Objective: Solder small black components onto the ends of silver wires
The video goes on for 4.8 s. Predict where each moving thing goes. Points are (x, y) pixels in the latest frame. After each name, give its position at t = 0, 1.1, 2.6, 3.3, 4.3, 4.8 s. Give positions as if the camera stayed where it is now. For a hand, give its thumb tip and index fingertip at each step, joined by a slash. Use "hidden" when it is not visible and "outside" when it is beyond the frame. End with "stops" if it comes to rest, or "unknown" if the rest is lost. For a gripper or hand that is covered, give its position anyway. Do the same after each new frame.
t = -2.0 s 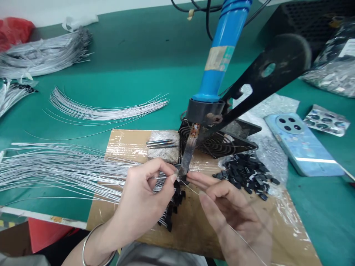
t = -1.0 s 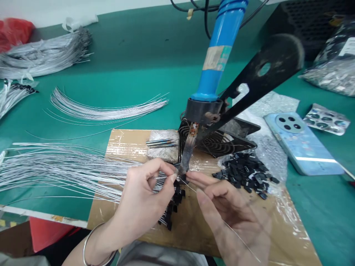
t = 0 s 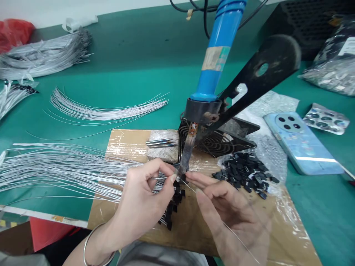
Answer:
thin solder wire: (220, 217) (217, 218) hidden (214, 222) stops

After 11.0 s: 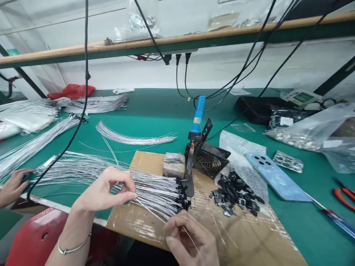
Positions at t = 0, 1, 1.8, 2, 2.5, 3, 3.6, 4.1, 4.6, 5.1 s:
thin solder wire: (190, 238) (214, 226) (218, 224) (219, 212) (213, 210) (212, 209) (211, 208) (213, 211) stops
small bunch of silver wires: (129, 188) (137, 182) (134, 173) (131, 166) (133, 163) stops
left hand: (136, 194)/(130, 201) (147, 191)/(140, 197) (184, 204)/(182, 213) (184, 197)/(181, 205) (183, 195)/(181, 204) (184, 196)/(181, 206) (183, 197)/(182, 207) (183, 197)/(182, 208) (182, 195)/(180, 204) (182, 198)/(182, 205)
right hand: (165, 232)/(166, 234) (185, 211)/(188, 226) (196, 205)/(190, 213) (214, 201)/(198, 203) (191, 196)/(187, 194) (192, 197)/(187, 197) (192, 195)/(188, 204) (192, 198)/(188, 203) (190, 198)/(187, 197) (190, 201)/(188, 202)

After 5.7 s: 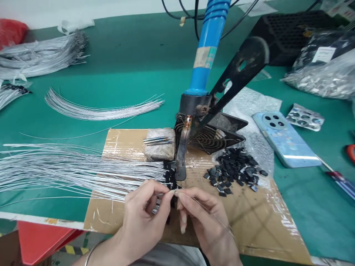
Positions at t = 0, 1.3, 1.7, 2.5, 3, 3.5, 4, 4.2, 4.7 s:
thin solder wire: hidden (257, 226) (250, 222) (222, 214) (219, 215) (218, 207) (213, 210) (206, 216) (210, 210)
small bunch of silver wires: (89, 163) (85, 162) (88, 162) (91, 161) (92, 161) (91, 161) (90, 159) (90, 158) (91, 155)
small black component: hidden (225, 191) (210, 189) (179, 189) (178, 191) (177, 189) (176, 183) (177, 182) (176, 175)
left hand: (166, 194)/(169, 201) (165, 188)/(167, 196) (166, 188)/(169, 196) (171, 191)/(172, 198) (172, 189)/(173, 197) (172, 188)/(172, 196) (172, 183)/(171, 190) (172, 182)/(173, 188) (173, 174)/(173, 181)
right hand: (181, 194)/(176, 199) (224, 201)/(234, 199) (210, 194)/(213, 189) (185, 187)/(182, 184) (181, 190)/(180, 186) (205, 187)/(187, 175) (208, 194)/(207, 210) (194, 198)/(200, 212) (192, 187)/(197, 203)

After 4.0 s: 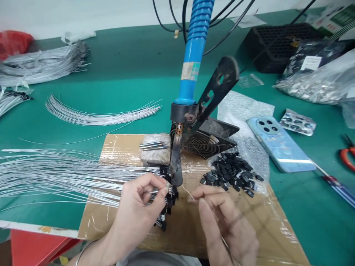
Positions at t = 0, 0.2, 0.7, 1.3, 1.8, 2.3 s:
thin solder wire: (208, 216) (201, 223) (205, 216) (206, 212) stops
small black component: (171, 189) (172, 188) (172, 180) (172, 177) stops
left hand: (167, 189)/(167, 195) (168, 188)/(169, 194) (168, 180)/(168, 186) (167, 176)/(168, 181) stops
right hand: (203, 200)/(202, 217) (189, 204)/(195, 218) (187, 193)/(192, 210) (189, 188)/(193, 204) stops

